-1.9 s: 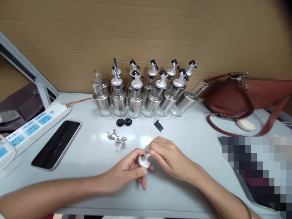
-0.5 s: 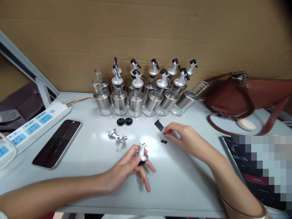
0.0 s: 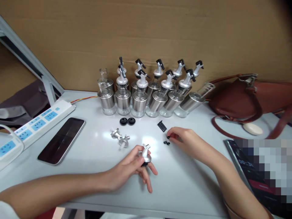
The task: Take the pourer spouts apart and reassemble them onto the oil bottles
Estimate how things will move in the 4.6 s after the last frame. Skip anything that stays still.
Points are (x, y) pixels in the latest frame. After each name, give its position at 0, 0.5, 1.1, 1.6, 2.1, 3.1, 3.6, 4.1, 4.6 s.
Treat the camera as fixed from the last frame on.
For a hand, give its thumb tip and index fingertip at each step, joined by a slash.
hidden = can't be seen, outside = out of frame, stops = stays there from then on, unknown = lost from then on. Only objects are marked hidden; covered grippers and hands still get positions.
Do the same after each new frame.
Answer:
silver pourer spout body: (146, 155) (146, 156) (147, 156) (149, 160) (149, 150) (150, 163) (150, 151) (147, 145) (137, 142)
black ribbed stopper: (145, 164) hidden hidden (144, 159) (144, 150) (145, 163) (144, 150) (113, 120) (118, 118)
left hand: (145, 153)/(148, 159) (148, 157)/(149, 159) (147, 157)/(148, 160) (152, 164)/(145, 156) (145, 153)/(144, 148) (144, 152)/(138, 170) (141, 148)/(135, 150) (110, 119)/(111, 120) (119, 124)/(118, 122)
right hand: (173, 137)/(168, 139) (171, 136)/(165, 140) (166, 142)/(162, 143) (150, 169)/(153, 160) (153, 152)/(150, 154) (160, 160)/(152, 161) (150, 150)/(152, 159) (150, 146)/(146, 144) (145, 156)/(138, 150)

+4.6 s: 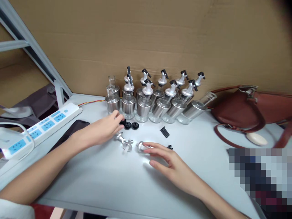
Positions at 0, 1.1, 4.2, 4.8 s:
silver pourer spout body: (141, 147) (130, 148) (130, 150) (130, 150)
glass oil bottle with steel sleeve: (175, 109) (175, 109) (197, 109) (146, 186)
silver pourer spout body: (188, 91) (188, 91) (224, 85) (157, 166)
black spout lever: (194, 84) (194, 84) (240, 74) (160, 155)
left hand: (124, 128)/(123, 126) (132, 161)/(131, 145) unknown
right hand: (149, 161)/(142, 154) (147, 179)/(136, 157) (214, 89)/(209, 82) (166, 192)/(143, 161)

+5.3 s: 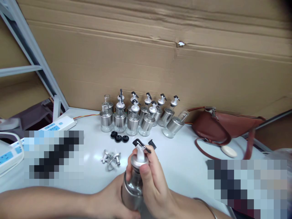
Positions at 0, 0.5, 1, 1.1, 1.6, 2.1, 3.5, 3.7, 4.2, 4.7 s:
glass oil bottle with steel sleeve: (133, 192) (135, 193) (133, 188) (133, 187) (154, 162) (166, 126) (160, 125) stops
silver pourer spout body: (139, 158) (145, 145) (163, 164) (158, 167) (195, 152) (183, 119) (135, 168) (139, 175) (132, 180) (129, 178)
black spout lever: (142, 145) (148, 136) (153, 165) (148, 169) (185, 149) (180, 118) (141, 164) (142, 166) (136, 171) (136, 170)
left hand: outside/(151, 185) outside/(148, 182) (143, 215)/(144, 186) (143, 216)/(146, 183) (141, 203)/(142, 165) (139, 195)/(141, 182) (139, 184)/(140, 170) (140, 180)/(142, 171) (142, 190)/(135, 189) (140, 184)/(136, 184)
right hand: (142, 164)/(130, 158) (151, 145)/(138, 150) (150, 169)/(139, 163) (141, 176)/(135, 169) (167, 150)/(172, 151) (171, 118)/(174, 119) (129, 162)/(132, 161) (130, 175)/(131, 171) (130, 182)/(136, 170) (133, 176)/(135, 172)

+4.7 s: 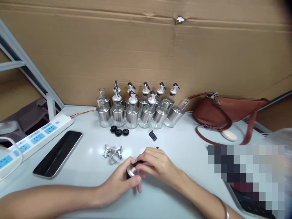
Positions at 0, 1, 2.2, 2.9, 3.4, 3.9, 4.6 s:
silver pourer spout body: (131, 171) (132, 181) (137, 188) (136, 184) (137, 187) (135, 181) (135, 182)
black spout lever: (137, 163) (133, 165) (138, 170) (138, 167) (151, 157) (159, 135) (155, 135)
small black spout cap: hidden hidden hidden hidden (138, 172) (136, 165) (136, 166)
left hand: (143, 176)/(138, 175) (145, 192)/(129, 187) (142, 202)/(130, 194) (143, 198)/(133, 194) (143, 200)/(139, 192) (143, 192)/(139, 186) (143, 192)/(139, 186)
right hand: (135, 169)/(137, 164) (133, 178)/(139, 166) (137, 178)/(144, 177) (136, 173)/(143, 178) (156, 148)/(153, 161) (165, 136)/(161, 135) (159, 138)/(156, 139)

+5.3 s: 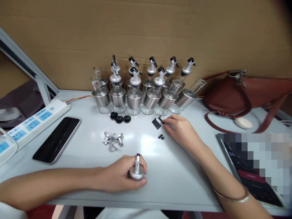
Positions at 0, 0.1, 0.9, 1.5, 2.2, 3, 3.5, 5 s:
silver pourer spout body: (137, 171) (137, 171) (137, 171) (137, 172) (137, 169) (140, 167) (141, 167) (141, 158)
small black spout cap: (138, 155) (138, 155) (139, 156) (138, 156) (140, 153) (144, 151) (146, 153) (147, 145)
left hand: (146, 182)/(142, 176) (146, 182)/(142, 176) (146, 183)/(142, 176) (146, 184)/(142, 176) (145, 182)/(142, 168) (147, 182)/(146, 172) (149, 182)/(149, 173) (146, 166)/(153, 165)
right hand: (165, 124)/(161, 123) (165, 124)/(162, 123) (166, 126)/(162, 127) (161, 128)/(153, 131) (157, 129)/(151, 129) (144, 150)/(143, 156) (145, 151)/(146, 159) (149, 144)/(149, 152)

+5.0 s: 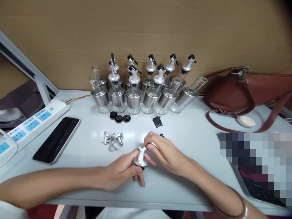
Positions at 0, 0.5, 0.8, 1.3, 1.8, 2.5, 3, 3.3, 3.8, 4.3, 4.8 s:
silver pourer spout body: (141, 158) (141, 159) (140, 159) (141, 159) (148, 164) (143, 161) (143, 158) (144, 159) (144, 150) (140, 143) (139, 145)
small black spout cap: (146, 145) (159, 136) (163, 133) (163, 136) stops
black ribbed stopper: (141, 168) (141, 167) (140, 167) (141, 166) (141, 165) (139, 160) (138, 157) (138, 158) (128, 144) (118, 131) (112, 123)
left hand: (145, 166)/(153, 165) (145, 167)/(147, 163) (145, 168)/(147, 163) (148, 171)/(146, 164) (147, 175)/(144, 156) (141, 165)/(136, 157) (137, 152)/(134, 157) (139, 145)/(132, 167) (129, 144)/(120, 144) unknown
right hand: (149, 143)/(149, 152) (161, 128)/(156, 129) (168, 131)/(162, 135) (167, 132)/(161, 133) (145, 160)/(149, 166) (141, 162)/(144, 167) (149, 160)/(143, 158) (153, 159)/(147, 158) (151, 151)/(145, 152) (146, 146)/(139, 144) (146, 146)/(137, 141)

